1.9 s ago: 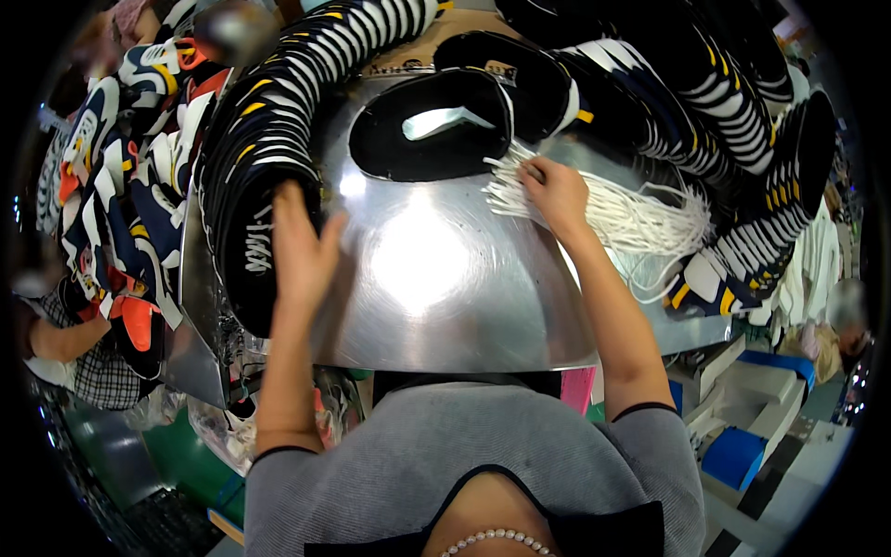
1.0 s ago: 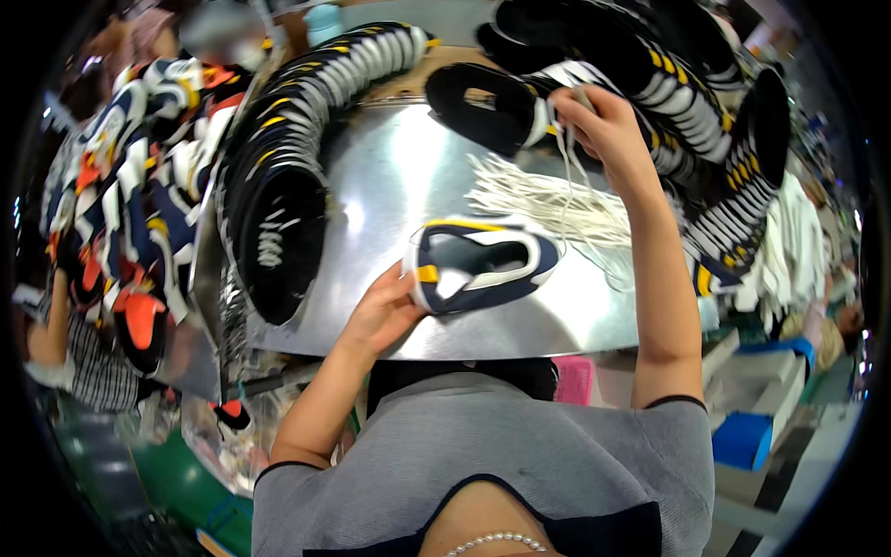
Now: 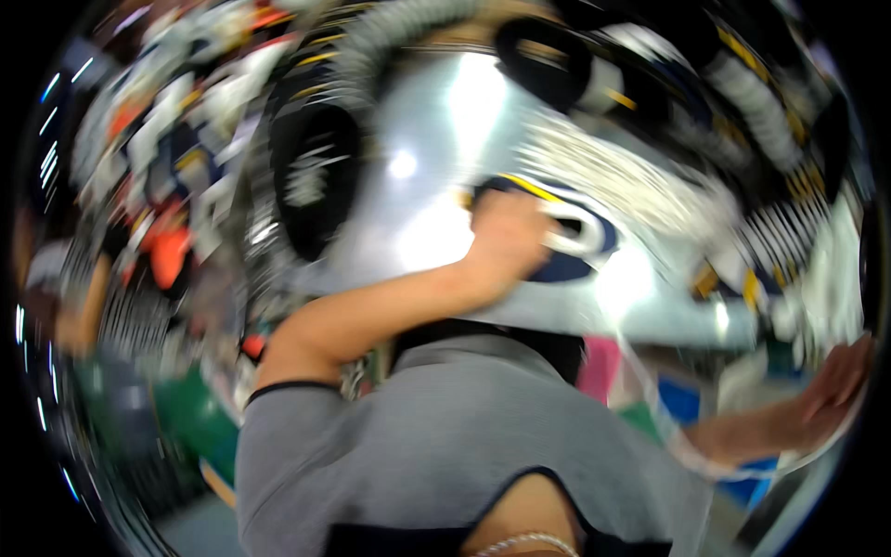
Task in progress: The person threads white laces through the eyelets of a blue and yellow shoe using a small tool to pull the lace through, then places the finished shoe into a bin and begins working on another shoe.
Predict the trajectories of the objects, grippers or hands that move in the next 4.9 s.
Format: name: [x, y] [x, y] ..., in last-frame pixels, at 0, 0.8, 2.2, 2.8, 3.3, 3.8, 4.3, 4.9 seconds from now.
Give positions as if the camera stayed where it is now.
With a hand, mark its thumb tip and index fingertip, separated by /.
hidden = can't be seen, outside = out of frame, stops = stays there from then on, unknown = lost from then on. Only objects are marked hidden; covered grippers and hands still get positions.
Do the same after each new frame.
navy, white and yellow shoe upper: [546, 230] [517, 224] [506, 252] [502, 232] [511, 217] [551, 200] [531, 248] [532, 253]
white shoelace: [675, 443] [546, 278] [510, 307] [510, 307] [519, 285] [548, 251] [584, 293] [548, 265]
small lacing hook tool: [647, 173] [595, 240] hidden [598, 245] [576, 265] [569, 274] [606, 345] [592, 221]
left hand: [542, 253]/[539, 235] [533, 208]/[544, 227] [531, 269]/[541, 243] [507, 239]/[503, 226] [514, 259]/[516, 242] [550, 233]/[553, 217] [527, 257]/[528, 238] [545, 268]/[528, 259]

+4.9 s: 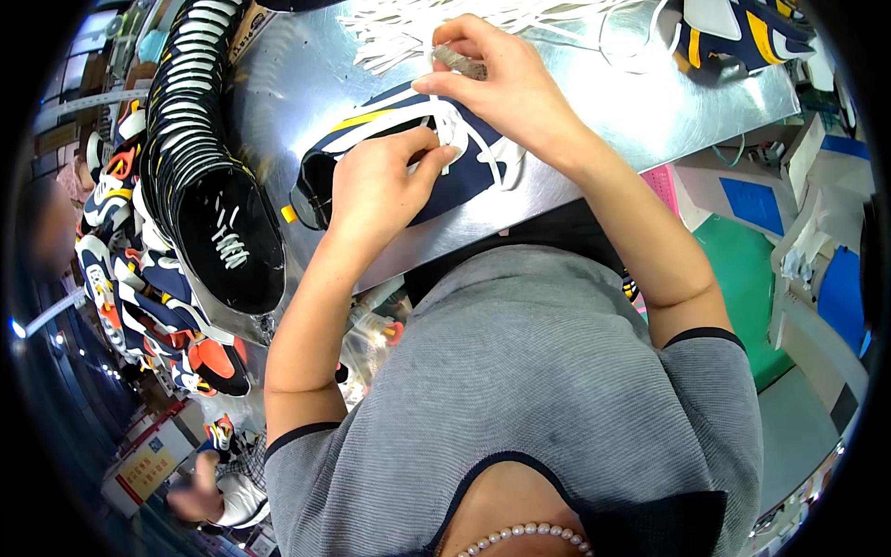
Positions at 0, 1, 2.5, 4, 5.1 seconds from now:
navy, white and yellow shoe upper: [415, 156] [426, 149] [420, 149] [397, 158] [436, 134]
white shoelace: [473, 139] [454, 122] [504, 185] [460, 204] [383, 127]
small lacing hook tool: [458, 63] [497, 163] hidden [527, 112] [590, 101]
left hand: [452, 154]/[433, 156] [451, 138]/[430, 153] [430, 221]/[428, 214] [417, 163]/[420, 163] [245, 153]/[239, 151]
right hand: [430, 81]/[437, 51] [485, 160]/[495, 163] [502, 77]/[488, 74] [476, 135]/[501, 87] [543, 105]/[558, 96]

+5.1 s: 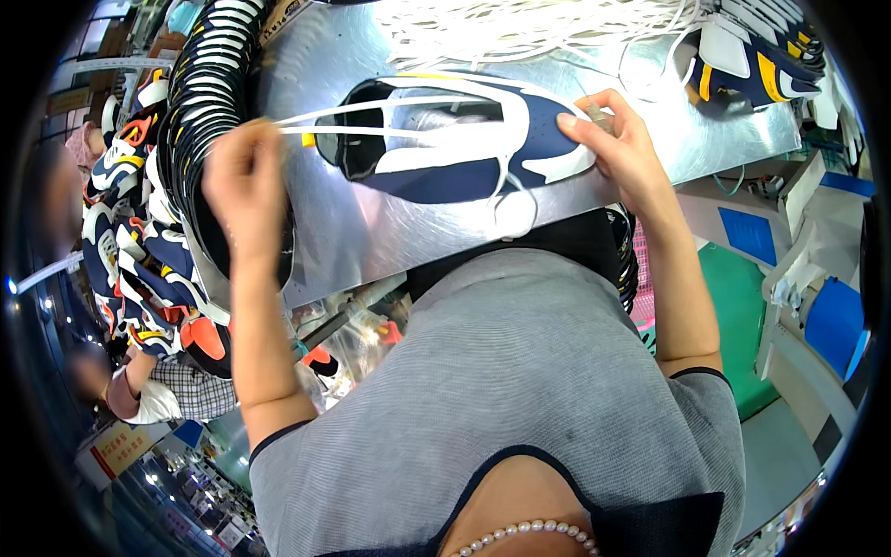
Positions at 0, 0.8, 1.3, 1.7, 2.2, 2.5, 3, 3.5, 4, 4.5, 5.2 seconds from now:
navy, white and yellow shoe upper: [457, 139] [498, 118] [480, 126] [482, 138] [482, 134] [467, 134] [465, 158] [455, 149] [457, 151] [456, 154] [458, 159]
white shoelace: [404, 128] [536, 136] [515, 141] [514, 154] [517, 157] [506, 156] [495, 160] [357, 132] [474, 147] [484, 148] [481, 180]
small lacing hook tool: [603, 123] [616, 119] [557, 99] [534, 106] [549, 126] hidden hidden hidden [521, 85] [546, 147] [500, 165]
left hand: [269, 136]/[263, 134] [500, 104]/[499, 91] [467, 130]/[459, 129] [497, 101]/[491, 110] [496, 116]/[484, 106] [483, 129]/[486, 124] [472, 141]/[462, 116] [200, 235]/[213, 185] [459, 188]/[448, 182] [470, 174]/[438, 155] [487, 210]/[479, 184]
right hand: [560, 123]/[573, 116] [582, 113]/[572, 93] [523, 101]/[531, 82] [510, 111]/[525, 87] [536, 124]/[541, 118] [506, 127]/[516, 100] [499, 95]/[499, 81] [501, 85]/[509, 70] [495, 85]/[506, 66] [513, 143]/[520, 124] [481, 179]/[494, 174]

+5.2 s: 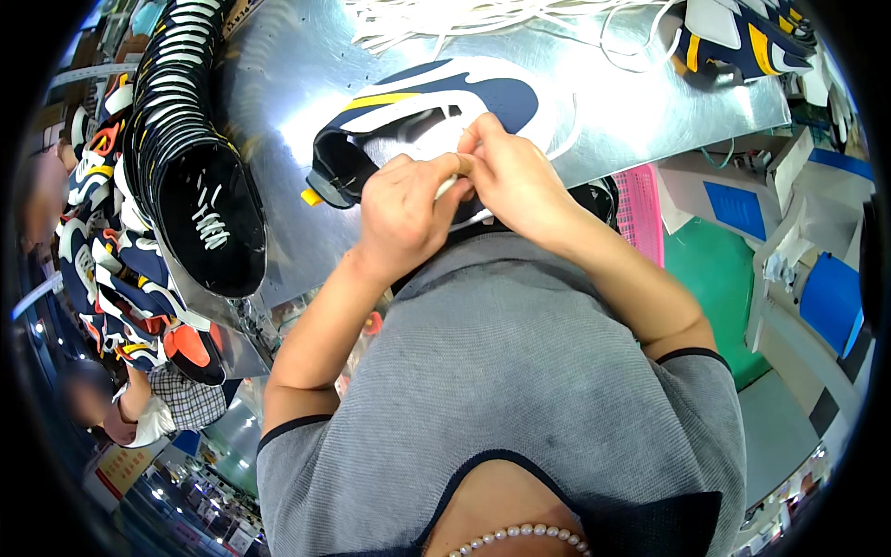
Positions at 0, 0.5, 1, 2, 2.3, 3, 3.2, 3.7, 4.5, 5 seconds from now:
navy, white and yellow shoe upper: [434, 139] [417, 153] [432, 163] [409, 165] [409, 153] [418, 159] [419, 161] [419, 159] [416, 165] [412, 142]
white shoelace: [459, 160] [444, 188] [444, 126] [445, 173] [414, 161] [442, 175] [438, 179] [437, 178] [430, 165] [460, 135]
small lacing hook tool: [480, 143] [446, 158] outside [465, 142] hidden hidden hidden hidden hidden hidden
left hand: [467, 192]/[458, 164] [444, 202]/[423, 192] [446, 218]/[419, 185] [409, 159]/[376, 135] [412, 168]/[392, 137] [408, 153]/[372, 134] [406, 153]/[371, 134] [406, 155]/[369, 138] [378, 166]/[362, 132] [423, 159]/[399, 133]
right hand: [459, 160]/[473, 153] [444, 170]/[436, 158] [459, 6]/outside [442, 149]/[452, 134] [419, 152]/[427, 124] [437, 147]/[443, 132] [431, 149]/[441, 130] [431, 153]/[436, 129] [451, 139]/[452, 117] [475, 105]/[471, 94]

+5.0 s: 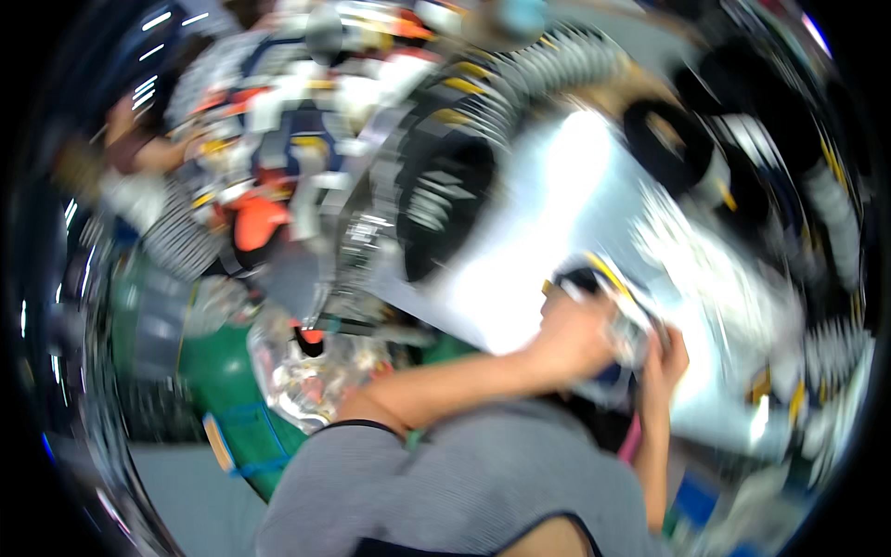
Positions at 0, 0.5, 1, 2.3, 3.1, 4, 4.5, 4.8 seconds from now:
navy, white and yellow shoe upper: [607, 317] [590, 292] [588, 288] [592, 248] [593, 271] [603, 260] [609, 271] [612, 269]
white shoelace: [628, 338] [637, 308] hidden [623, 248] [625, 283] [644, 280] [658, 288] [659, 287]
left hand: [614, 338]/[613, 308] [621, 314]/[605, 313] [628, 333]/[618, 336] [614, 305]/[612, 289] [601, 313]/[599, 304] [610, 306]/[610, 296] [610, 339]/[617, 330] [612, 338]/[619, 326]
right hand: [653, 332]/[655, 322] [639, 305]/[645, 305] [658, 309]/[657, 309] [589, 409]/[591, 409] [619, 313]/[620, 323] [634, 337]/[626, 341] [650, 315]/[646, 331] [651, 318]/[649, 328]

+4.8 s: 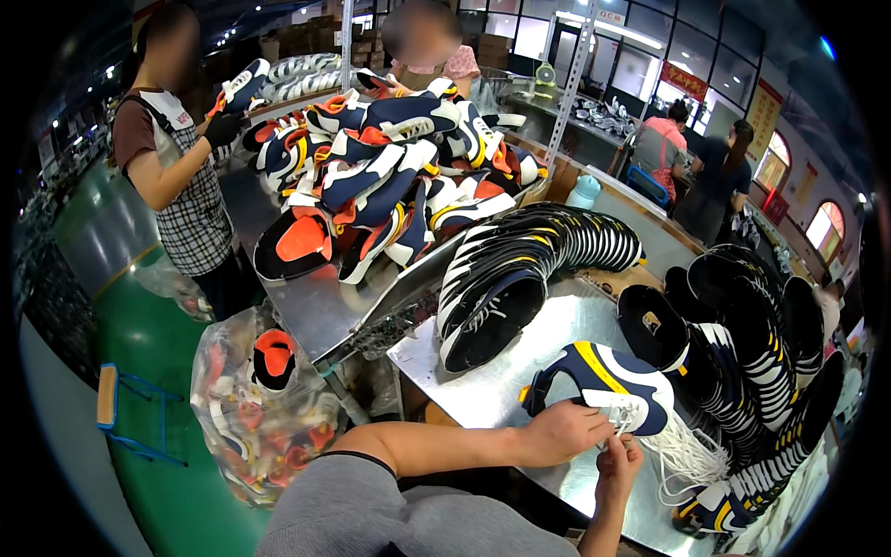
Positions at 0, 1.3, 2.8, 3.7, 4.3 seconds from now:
navy, white and yellow shoe upper: [603, 394] [600, 384] [563, 422] stops
white shoelace: [624, 416] [607, 393] [581, 432] [576, 443] [576, 433]
small lacing hook tool: hidden [602, 465] [588, 447] [575, 461] hidden
left hand: [591, 441]/[599, 432] [586, 405]/[592, 398] [568, 446]/[566, 429] [563, 451]/[562, 438] [565, 449]/[564, 443]
right hand: [614, 437]/[610, 445] [581, 446]/[585, 439] [577, 441]/[585, 435] [573, 458]/[581, 457] [572, 447]/[577, 448]

